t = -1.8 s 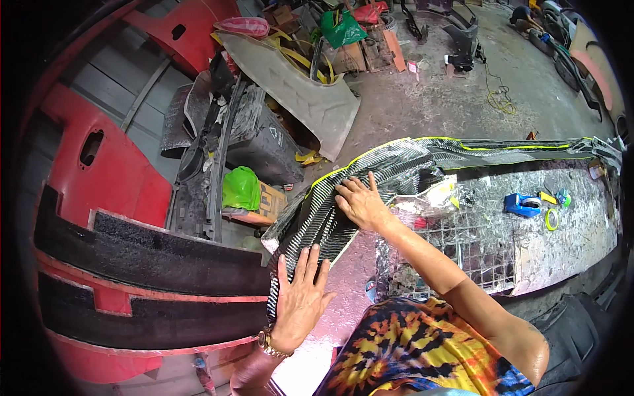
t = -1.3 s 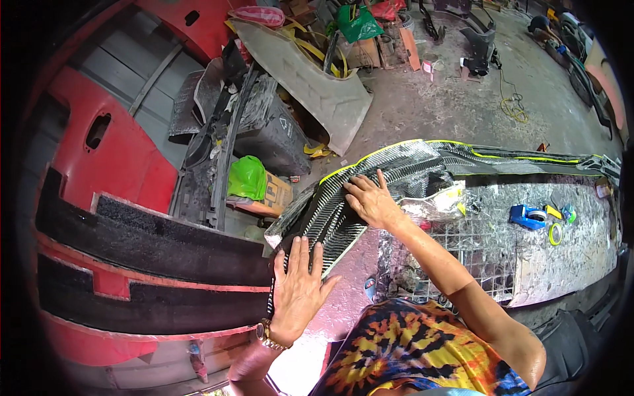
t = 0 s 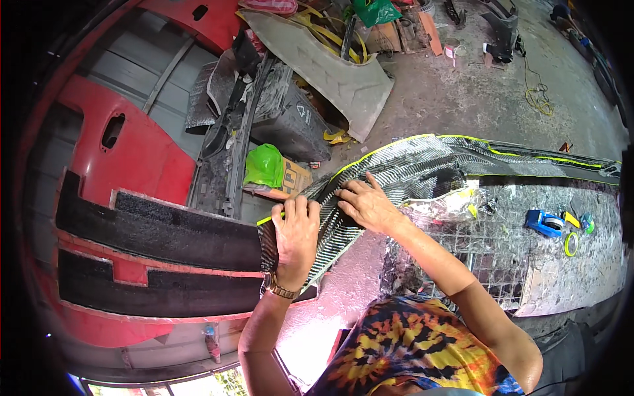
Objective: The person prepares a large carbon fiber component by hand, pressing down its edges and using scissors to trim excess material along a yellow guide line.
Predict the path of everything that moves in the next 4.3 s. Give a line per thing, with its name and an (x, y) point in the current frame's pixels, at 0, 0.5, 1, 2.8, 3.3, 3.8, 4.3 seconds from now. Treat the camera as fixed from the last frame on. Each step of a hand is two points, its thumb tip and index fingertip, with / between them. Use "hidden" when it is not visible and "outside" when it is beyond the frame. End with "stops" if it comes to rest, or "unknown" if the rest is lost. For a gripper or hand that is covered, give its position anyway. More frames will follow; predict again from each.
black-handled scissors: (474, 254) (474, 254) (474, 254) (474, 254) (474, 254) (474, 254) (468, 284)
large carbon fiber sheet with yellow edge: (352, 193) (345, 203) (348, 201) (346, 189) (338, 196) (356, 191) (356, 191)
left hand: (309, 218)/(310, 209) (293, 242)/(249, 210) (292, 247)/(234, 217) (278, 224)/(254, 204) (281, 242)/(234, 202) (255, 292)/(233, 280) (378, 332)/(380, 325)
right hand: (341, 205)/(340, 194) (341, 202)/(340, 191) (335, 208)/(337, 195) (301, 269)/(297, 242) (309, 267)/(301, 241) (490, 254)/(494, 242) (459, 291)/(472, 290)

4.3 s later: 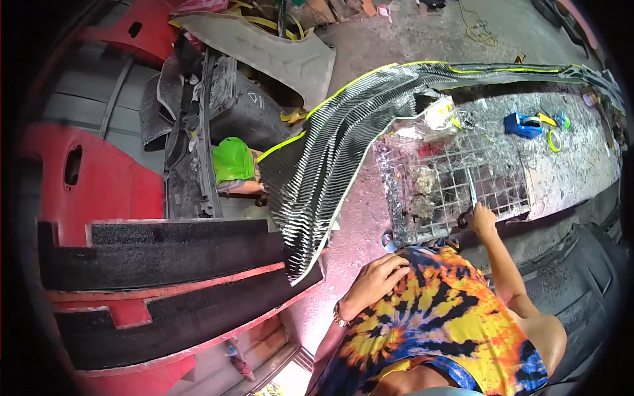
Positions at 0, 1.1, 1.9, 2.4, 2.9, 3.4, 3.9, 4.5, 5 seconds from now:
black-handled scissors: (473, 199) (405, 259) (328, 243) (325, 245) (320, 249) (314, 256) (310, 261) (324, 274) (427, 220)
large carbon fiber sheet with yellow edge: (332, 144) (328, 141) (327, 145) (333, 140) (335, 137) (333, 138) (333, 135) (334, 135) (332, 123)
small triangular carbon fiber piece: hidden hidden (289, 253) (288, 248) (290, 244) (285, 242) (286, 245) (286, 253) (362, 255)
left hand: (407, 269)/(406, 262) (332, 250)/(307, 241) (301, 235)/(301, 236) (300, 232)/(302, 231) (299, 231)/(303, 233) (296, 229)/(302, 234) (290, 236)/(301, 242) (291, 245)/(300, 247) (357, 259)/(355, 253)
right hand: (465, 215)/(477, 211) (430, 268)/(417, 254) (358, 261)/(357, 247) (364, 257)/(357, 242) (359, 257)/(359, 242) (355, 256)/(357, 244) (353, 256)/(359, 243) (363, 261)/(368, 246) (436, 234)/(429, 224)

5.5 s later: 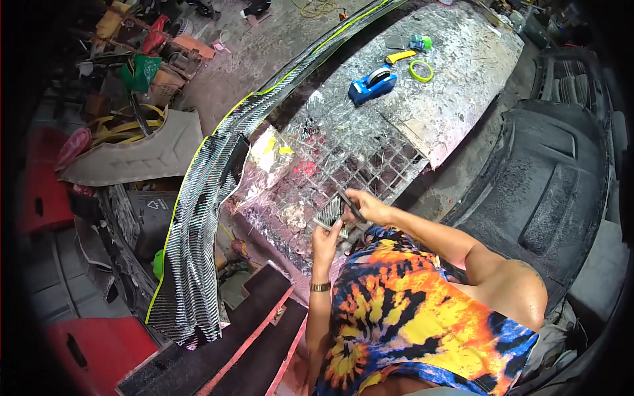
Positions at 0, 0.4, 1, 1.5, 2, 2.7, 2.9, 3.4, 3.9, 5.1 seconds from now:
black-handled scissors: (342, 194) (394, 116) (404, 125) (395, 132) (395, 132) (403, 126) (422, 133) (258, 220) (249, 224) (251, 263)
large carbon fiber sheet with yellow edge: (198, 213) (198, 213) (198, 213) (198, 213) (198, 213) (202, 234) (201, 234) (205, 233) (209, 237) (198, 252)
small triangular carbon fiber piece: (330, 212) (357, 122) stops
left hand: (339, 223)/(336, 220) (341, 251)/(341, 259) (262, 335)/(243, 331) (329, 283)/(322, 269) (262, 244)/(239, 229) (250, 213)/(229, 198) (238, 218)/(221, 209) (230, 219)/(226, 207) (232, 218)/(227, 204) (228, 278)/(222, 270)
right hand: (340, 218)/(342, 207) (401, 117)/(397, 98) (428, 123)/(417, 111) (371, 215)/(366, 207) (425, 145)/(421, 126) (441, 137)/(432, 124) (450, 152)/(436, 144) (303, 239)/(318, 239) (289, 238)/(305, 238) (292, 270)/(305, 270)

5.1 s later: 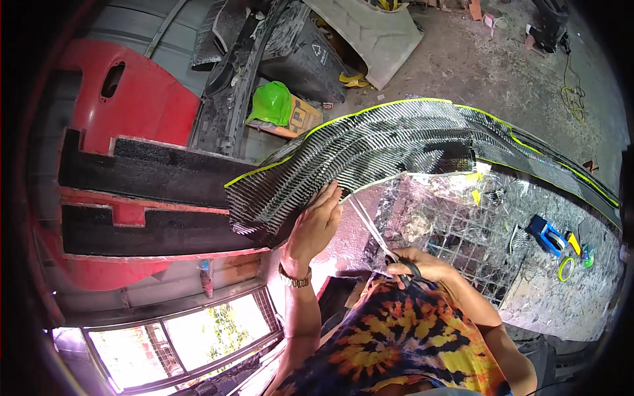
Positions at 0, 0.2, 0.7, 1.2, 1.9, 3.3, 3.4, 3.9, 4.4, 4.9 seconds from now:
black-handled scissors: (385, 249) (383, 249) (384, 250) (385, 248) (497, 251) stops
left hand: (337, 206)/(338, 190) (337, 209)/(337, 193) (337, 210)/(337, 192) (338, 209)/(337, 192) (369, 227)/(362, 201) (290, 246)/(291, 233) (290, 246)/(291, 233) (314, 236)/(312, 211) (306, 240)/(304, 213) (307, 248)/(303, 216)
right hand: (384, 268)/(383, 269) (381, 265)/(385, 269) (384, 265)/(392, 271) (386, 263)/(394, 269) (506, 268)/(507, 251) (328, 210)/(340, 176) (327, 210)/(340, 176) (321, 209)/(334, 175) (323, 200)/(338, 164) (300, 212)/(320, 177)

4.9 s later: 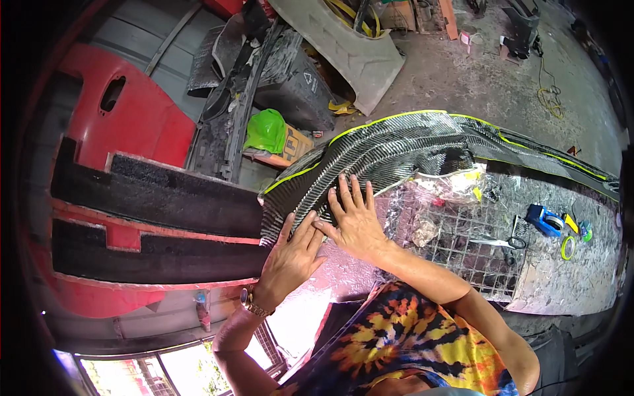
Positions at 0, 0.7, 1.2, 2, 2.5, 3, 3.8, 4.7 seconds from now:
large carbon fiber sheet with yellow edge: (355, 166) (350, 156) (364, 154) (358, 159) (367, 155) (357, 162) (358, 159) (350, 167)
left hand: (325, 260)/(320, 227) (320, 270)/(314, 232) (308, 175)/(296, 160) (282, 180)/(262, 178) (276, 190)/(258, 169) (278, 207)/(244, 155) (283, 219)/(229, 185) (284, 216)/(230, 187)
right hand: (318, 222)/(334, 189) (318, 197)/(332, 164) (301, 206)/(322, 167) (297, 208)/(315, 170) (296, 206)/(312, 169) (309, 206)/(320, 168) unknown

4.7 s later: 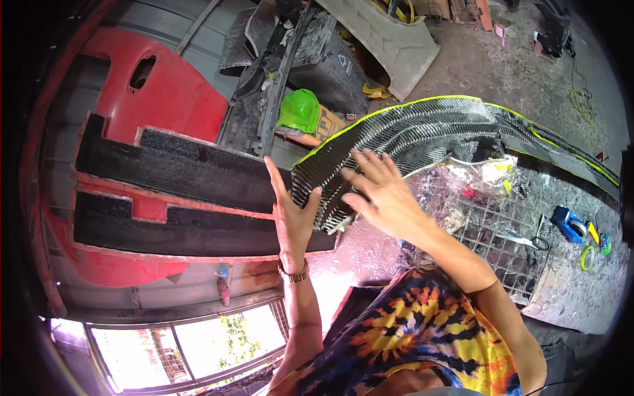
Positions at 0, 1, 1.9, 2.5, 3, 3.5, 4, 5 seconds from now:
left hand: (315, 191)/(262, 158) (318, 214)/(338, 187) (318, 222)/(332, 198) (319, 223)/(334, 205) (333, 242)/(338, 209) (335, 224)/(334, 208) (337, 223)/(337, 208) (339, 223)/(339, 211)
right hand: (344, 203)/(346, 173) (348, 237)/(340, 217) (353, 192)/(363, 182) (358, 185)/(371, 159) (358, 196)/(365, 170) (351, 209)/(358, 183) (396, 174)/(403, 158) (368, 242)/(351, 219)

